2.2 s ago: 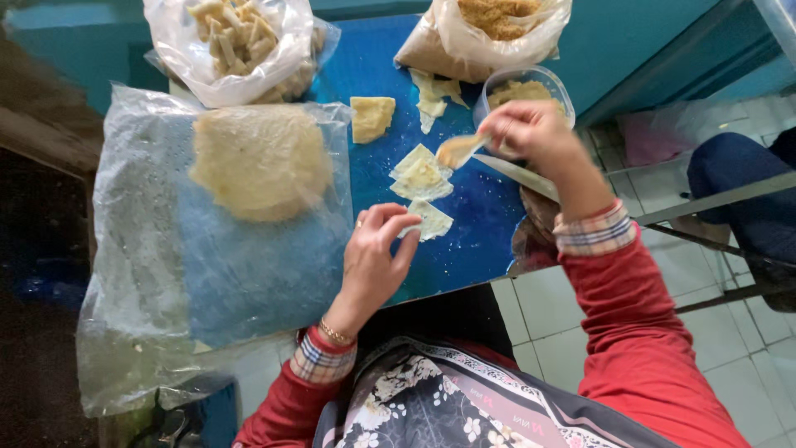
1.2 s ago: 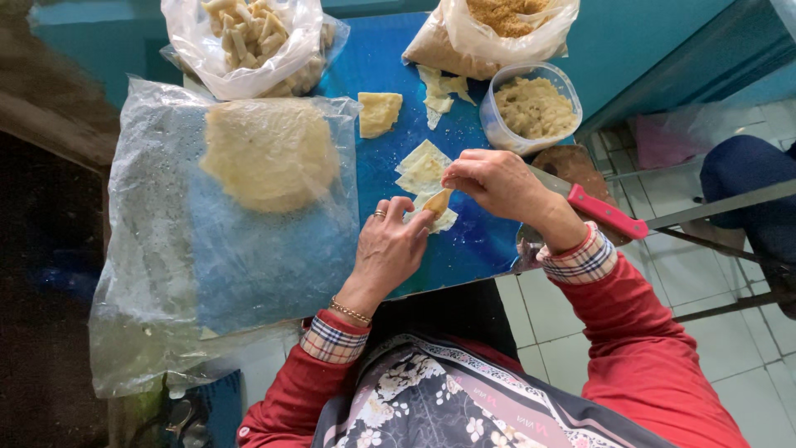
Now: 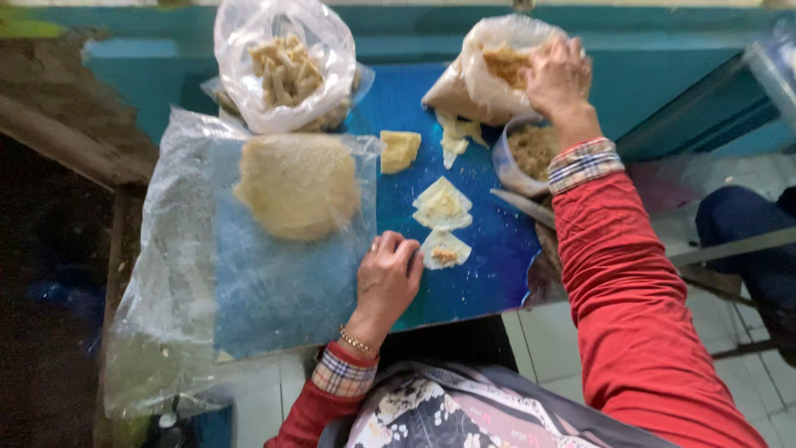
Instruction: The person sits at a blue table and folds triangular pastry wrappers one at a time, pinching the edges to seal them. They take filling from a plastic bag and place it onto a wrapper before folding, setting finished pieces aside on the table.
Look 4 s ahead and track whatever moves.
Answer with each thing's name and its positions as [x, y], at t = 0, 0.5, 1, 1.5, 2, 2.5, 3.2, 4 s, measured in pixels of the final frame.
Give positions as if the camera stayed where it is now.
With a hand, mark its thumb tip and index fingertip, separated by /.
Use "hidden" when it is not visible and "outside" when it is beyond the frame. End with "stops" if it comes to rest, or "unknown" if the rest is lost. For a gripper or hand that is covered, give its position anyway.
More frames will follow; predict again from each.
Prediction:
small plastic spoon: [542, 95] [542, 77] [542, 77] [542, 77] [542, 77] hidden hidden hidden
left hand: [421, 254]/[416, 250] [415, 260]/[407, 260] [430, 264]/[425, 252] [433, 270]/[434, 254] [432, 261]/[429, 259] [434, 262]/[429, 262] [432, 272]/[431, 263] [428, 260]/[434, 252]
right hand: [518, 69]/[532, 47] [455, 253]/[462, 248] [455, 254]/[461, 250] [446, 272]/[447, 250] [440, 262]/[440, 255] [444, 264]/[443, 260] [438, 260]/[441, 257] [443, 256]/[442, 248]

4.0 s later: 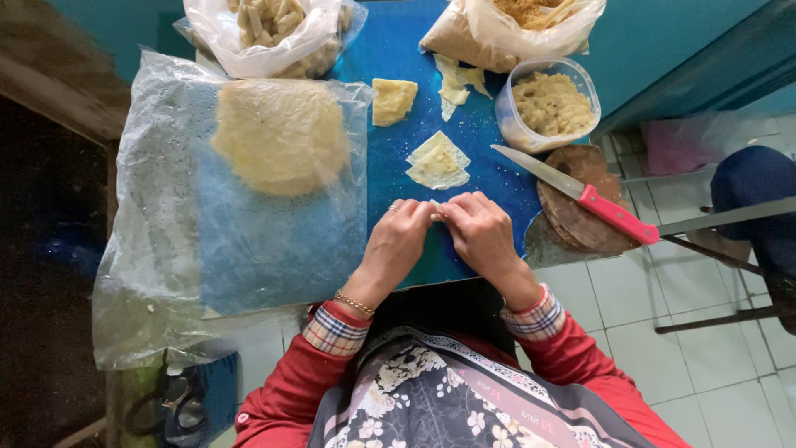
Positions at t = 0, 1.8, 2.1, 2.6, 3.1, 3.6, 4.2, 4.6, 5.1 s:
small plastic spoon: hidden hidden hidden hidden hidden hidden [552, 1] [546, 16] [538, 33]
triangular pastry wrapper: [438, 161] [438, 161] [438, 161] [439, 167] [441, 205] stops
left hand: [425, 222]/[432, 213] [414, 205]/[419, 194] [424, 213]/[434, 187] [425, 199]/[433, 182] [421, 226]/[427, 211] [426, 237]/[429, 226] [432, 240]/[431, 234] [434, 237]/[431, 235] [425, 235]/[424, 227]
right hand: [442, 218]/[440, 209] outside [453, 192]/[456, 180] [451, 191]/[451, 188] [528, 148]/[538, 137] [494, 189]/[480, 170] [561, 1]/outside [534, 8]/[537, 10] [571, 39]/[561, 50]

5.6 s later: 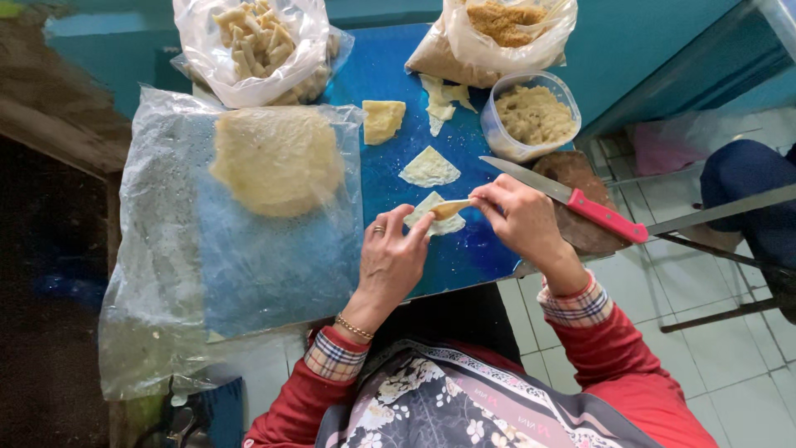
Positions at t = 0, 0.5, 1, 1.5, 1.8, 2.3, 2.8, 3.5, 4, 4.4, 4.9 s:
small plastic spoon: [453, 208] [452, 209] [528, 63] [522, 42] [517, 29] stops
left hand: [425, 241]/[431, 214] [424, 240]/[428, 219] [416, 236]/[415, 223] [412, 227]/[410, 218] [411, 223]/[404, 222] [418, 223]/[414, 211] [420, 235]/[429, 228] [430, 225]/[430, 224] [432, 235]/[427, 228] [431, 221]/[426, 222] [429, 217]/[426, 217]
right hand: [475, 202]/[475, 199] [474, 211]/[472, 204] [582, 65]/[572, 70] [504, 22]/outside [455, 224]/[466, 217] [442, 222]/[447, 211] [435, 239]/[433, 218] [438, 223]/[441, 218] [437, 223]/[439, 219] [435, 230]/[443, 223] [440, 226]/[441, 214]

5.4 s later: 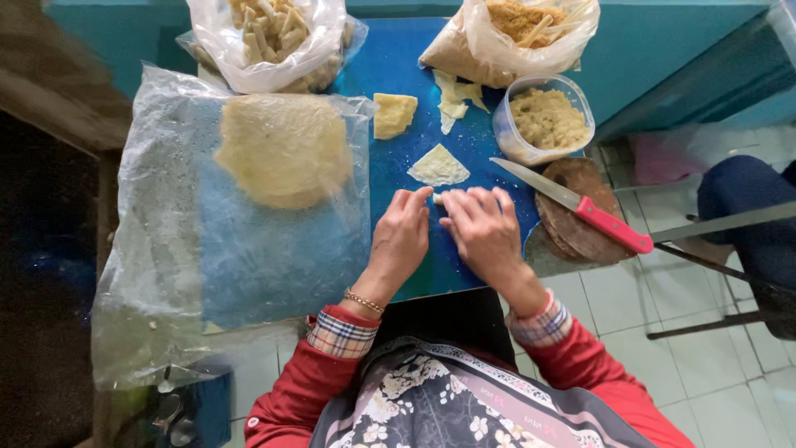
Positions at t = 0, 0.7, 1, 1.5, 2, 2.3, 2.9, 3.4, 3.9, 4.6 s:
triangular pastry wrapper: [438, 167] [438, 167] [431, 165] [434, 160] [437, 163] [436, 158] [438, 209] stops
left hand: [424, 210]/[429, 191] [424, 209]/[424, 204] [422, 203]/[420, 201] [409, 157]/[402, 152] [418, 161]/[400, 153] [417, 153]/[409, 149] [414, 207]/[407, 212] [416, 228]/[413, 229] [422, 227]/[418, 227] [413, 216]/[408, 219]
right hand: [446, 223]/[443, 201] [399, 76]/[399, 72] [433, 183]/[439, 176] [447, 167]/[457, 163] [450, 162]/[461, 153] [445, 156]/[453, 151] [514, 161]/[531, 146] [440, 232]/[434, 192] [540, 38]/[549, 33] [577, 40]/[570, 48]

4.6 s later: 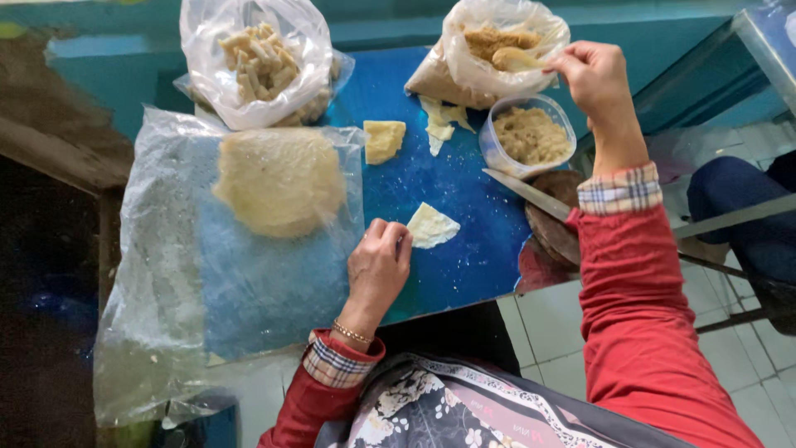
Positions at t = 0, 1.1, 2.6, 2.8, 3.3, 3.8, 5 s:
small plastic spoon: [522, 60] [435, 219] hidden hidden hidden hidden hidden
triangular pastry wrapper: [432, 227] [432, 227] [427, 224] [427, 222] [428, 222] [424, 211] [426, 211]
left hand: [409, 235]/[404, 237] [412, 240]/[421, 228] [410, 235]/[399, 233] [412, 228]/[404, 228] [421, 242]/[422, 229] [421, 228]/[417, 227] [417, 210]/[415, 213]
right hand: [554, 58]/[548, 67] [462, 218]/[450, 207] [448, 229]/[454, 224] [444, 227]/[449, 218] [436, 242]/[434, 218] [430, 229]/[430, 223] [428, 219]/[430, 210]

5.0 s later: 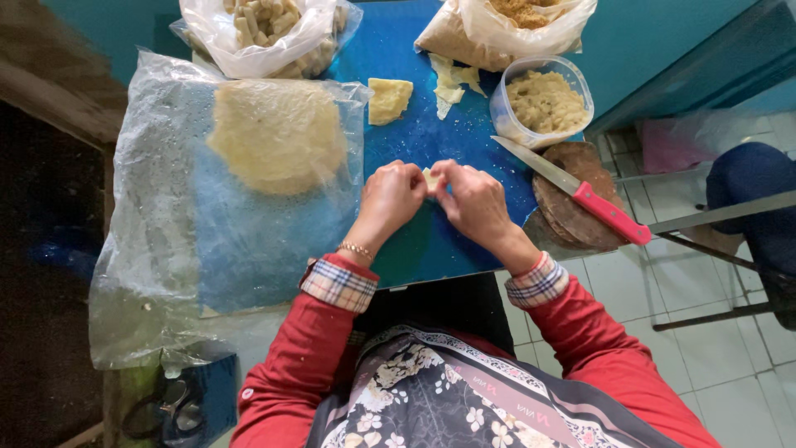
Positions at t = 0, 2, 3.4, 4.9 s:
thick stack of yellow wrappers: [388, 100] [388, 100] [396, 121] [407, 137]
left hand: [421, 180]/[420, 183] [404, 177]/[409, 166] [380, 107]/[392, 100] [400, 114]/[397, 116]
right hand: [432, 190]/[435, 180] outside [397, 127]/[403, 110] [406, 113]/[402, 111]

